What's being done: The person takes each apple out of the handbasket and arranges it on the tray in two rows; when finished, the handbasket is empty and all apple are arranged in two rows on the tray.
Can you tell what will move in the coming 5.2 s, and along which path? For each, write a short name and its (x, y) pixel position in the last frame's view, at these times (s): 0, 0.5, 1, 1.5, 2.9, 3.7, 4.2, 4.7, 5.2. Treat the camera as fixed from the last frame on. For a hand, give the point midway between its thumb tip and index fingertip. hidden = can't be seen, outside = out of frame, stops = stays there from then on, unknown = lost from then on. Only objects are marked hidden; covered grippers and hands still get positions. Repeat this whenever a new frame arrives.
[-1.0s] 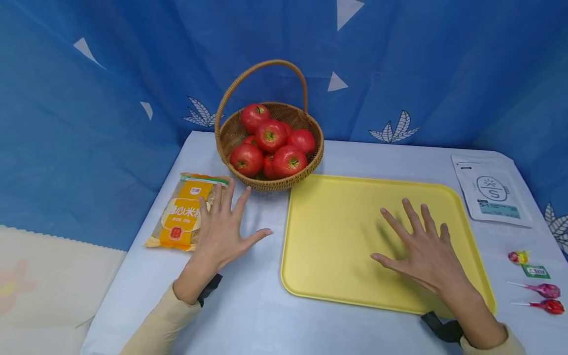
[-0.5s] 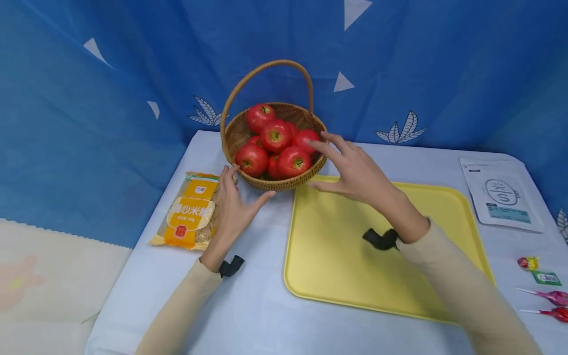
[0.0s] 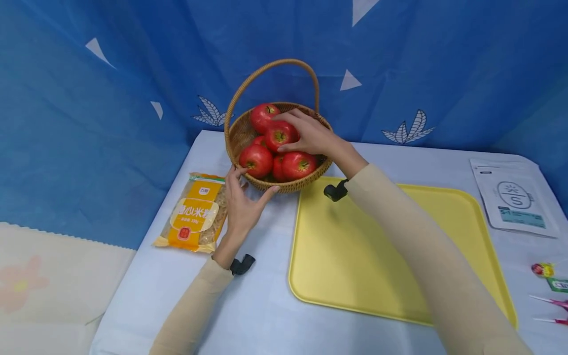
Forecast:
red apple: (280, 135) (278, 136) (300, 128) (345, 185) (336, 204) stops
red apple: (298, 164) (298, 164) (298, 164) (298, 164) (298, 164) (331, 145) (377, 201) (373, 208) (372, 209)
right hand: (274, 134) (271, 137) (295, 127) (341, 182) (288, 163) (323, 143) (370, 196) (363, 202) (286, 160)

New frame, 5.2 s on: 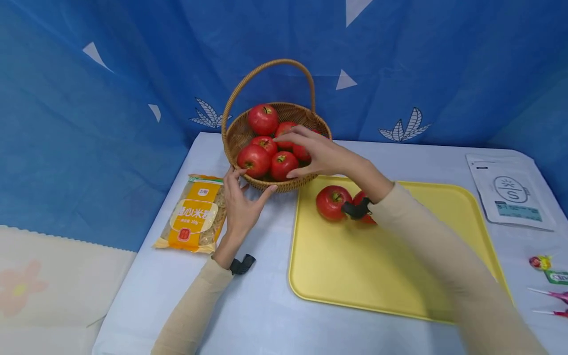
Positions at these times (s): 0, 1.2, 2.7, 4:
red apple: (254, 161) (296, 139) (411, 208) hidden
right hand: (282, 160) (296, 140) (401, 181) (264, 110)

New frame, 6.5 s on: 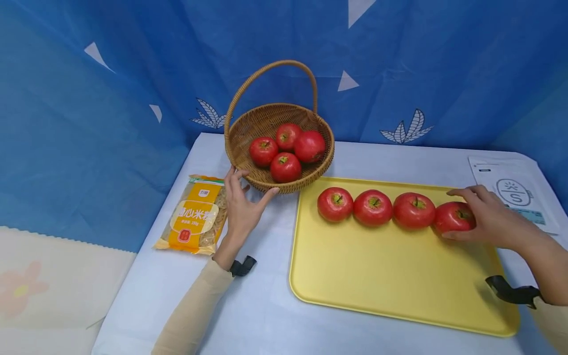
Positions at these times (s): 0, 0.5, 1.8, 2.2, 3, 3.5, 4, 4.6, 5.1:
red apple: (310, 146) (310, 146) (335, 164) (344, 224) (340, 245) stops
red apple: (286, 167) (286, 167) (286, 167) (286, 167) (286, 167) (286, 167) (286, 167) (284, 165) (356, 176)

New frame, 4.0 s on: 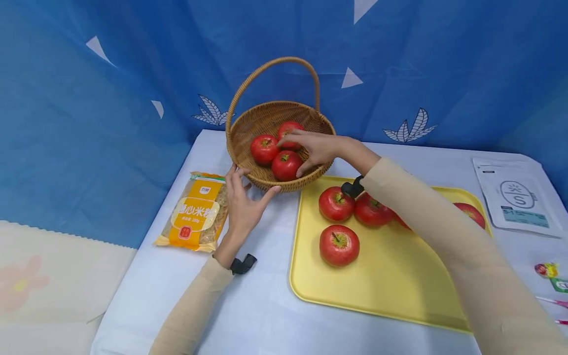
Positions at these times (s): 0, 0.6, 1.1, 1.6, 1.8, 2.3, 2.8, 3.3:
red apple: (287, 165) (285, 163) (358, 176) (393, 242) (387, 245) stops
right hand: (287, 160) (282, 163) (356, 181) (390, 248) (385, 252) (377, 244) (322, 148) (285, 138)

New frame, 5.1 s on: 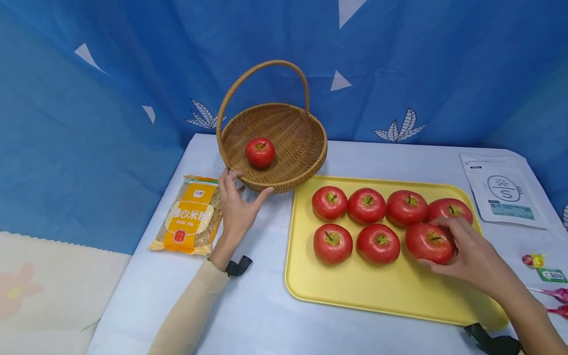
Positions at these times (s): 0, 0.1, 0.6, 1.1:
right hand: (429, 246) (426, 249) (402, 225) (297, 149)

